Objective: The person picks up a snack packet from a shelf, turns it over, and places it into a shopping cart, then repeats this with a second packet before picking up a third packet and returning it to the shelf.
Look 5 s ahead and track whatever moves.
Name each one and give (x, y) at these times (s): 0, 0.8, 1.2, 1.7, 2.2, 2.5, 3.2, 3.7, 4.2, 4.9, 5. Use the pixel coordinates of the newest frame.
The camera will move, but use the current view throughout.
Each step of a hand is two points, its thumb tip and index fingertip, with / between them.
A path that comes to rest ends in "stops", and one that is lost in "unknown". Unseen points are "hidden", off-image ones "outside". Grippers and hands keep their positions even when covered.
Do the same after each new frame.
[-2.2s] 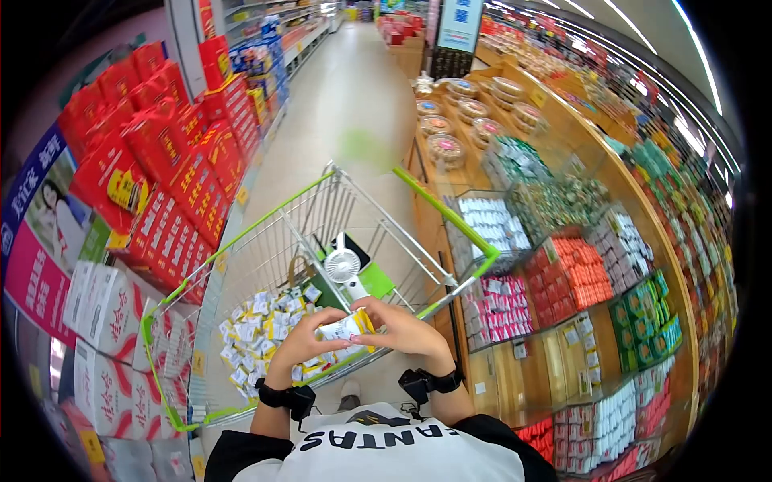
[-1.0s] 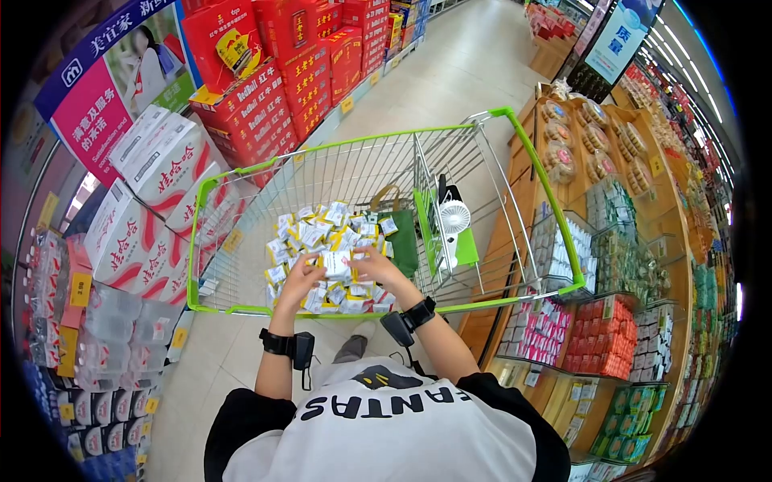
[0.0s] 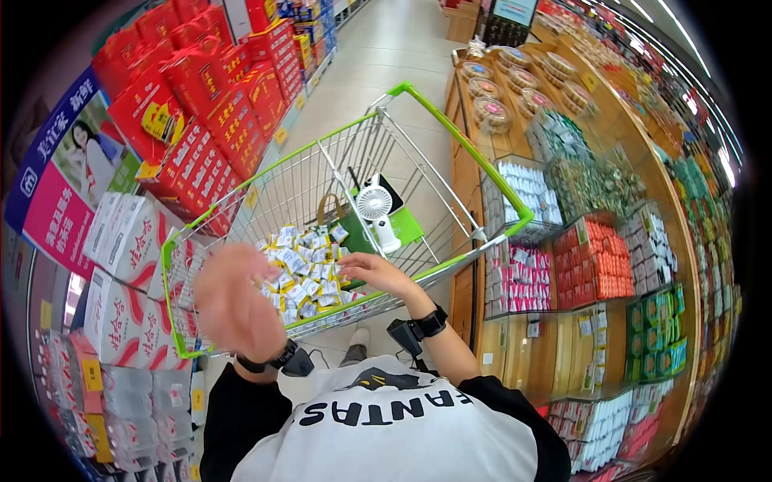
left hand: (256, 305)/(249, 276) outside outside unknown
right hand: (347, 271)/(339, 263) (435, 294)/(428, 283) (485, 315)/(478, 304) (537, 335)/(532, 323) (576, 336)/(573, 327) (601, 331)/(601, 323) (645, 434)/(654, 448) (656, 400)/(667, 412) (656, 421)/(668, 437) (652, 432)/(656, 454) (650, 435)/(653, 459)

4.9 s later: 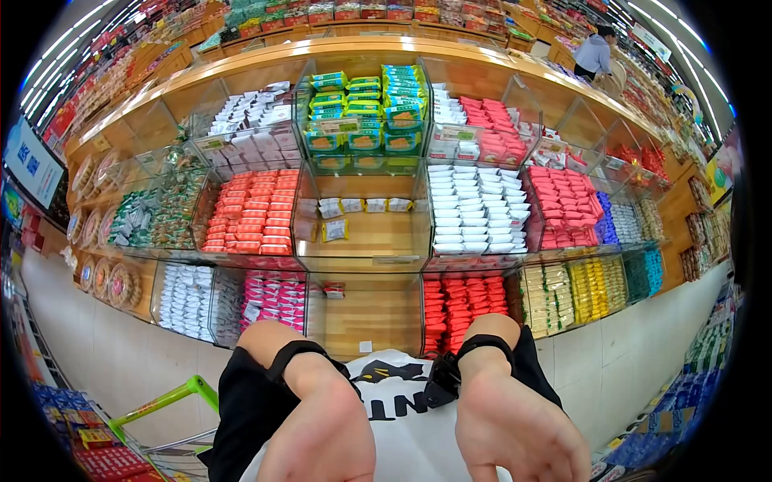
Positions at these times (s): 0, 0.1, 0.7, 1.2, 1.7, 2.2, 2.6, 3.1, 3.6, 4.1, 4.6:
left hand: outside outside outside outside outside outside outside outside (322, 440)/(288, 446) (340, 194)/(336, 193) (333, 233)/(332, 229)
right hand: outside outside outside outside outside outside outside outside (543, 409)/(568, 415) (384, 179)/(382, 176) (384, 197)/(388, 209)

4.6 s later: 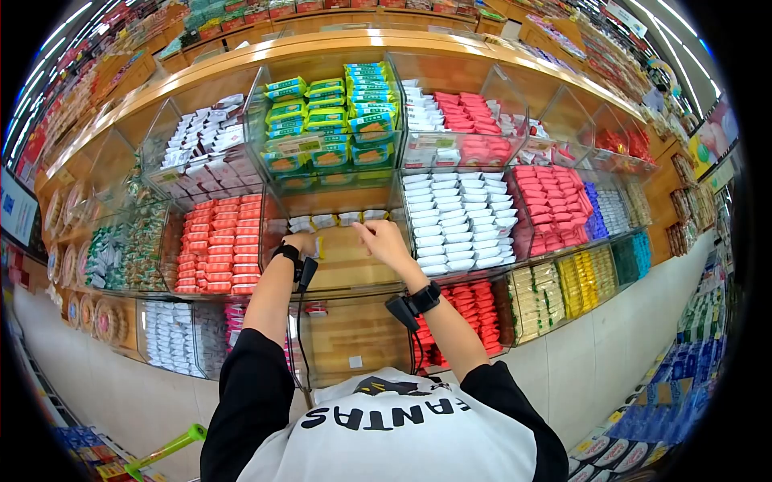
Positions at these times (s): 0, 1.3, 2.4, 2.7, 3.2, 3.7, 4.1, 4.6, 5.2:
white and yellow snack packet: (316, 248) (336, 256) (343, 234) (347, 235) (351, 235) (352, 235) (356, 237) (363, 242) (353, 277)
white and yellow snack packet: (300, 224) (300, 224) (300, 224) (300, 224) (300, 224) (301, 224) (301, 224) (333, 220) (307, 267)
left hand: (308, 249)/(307, 244) (339, 259)/(344, 255) (347, 224)/(355, 229) (316, 227)/(311, 223) (309, 242)/(305, 237) (306, 243)/(303, 232) (307, 245)/(305, 235) (321, 222)/(322, 219) (303, 271)/(283, 248)
right hand: (357, 224)/(363, 236) (365, 230)/(365, 237) (356, 241)/(355, 227) (355, 236)/(359, 227) (357, 237)/(362, 229) (359, 237)/(363, 229) (362, 237)/(366, 229) (367, 235)/(368, 226) (358, 284)/(354, 246)

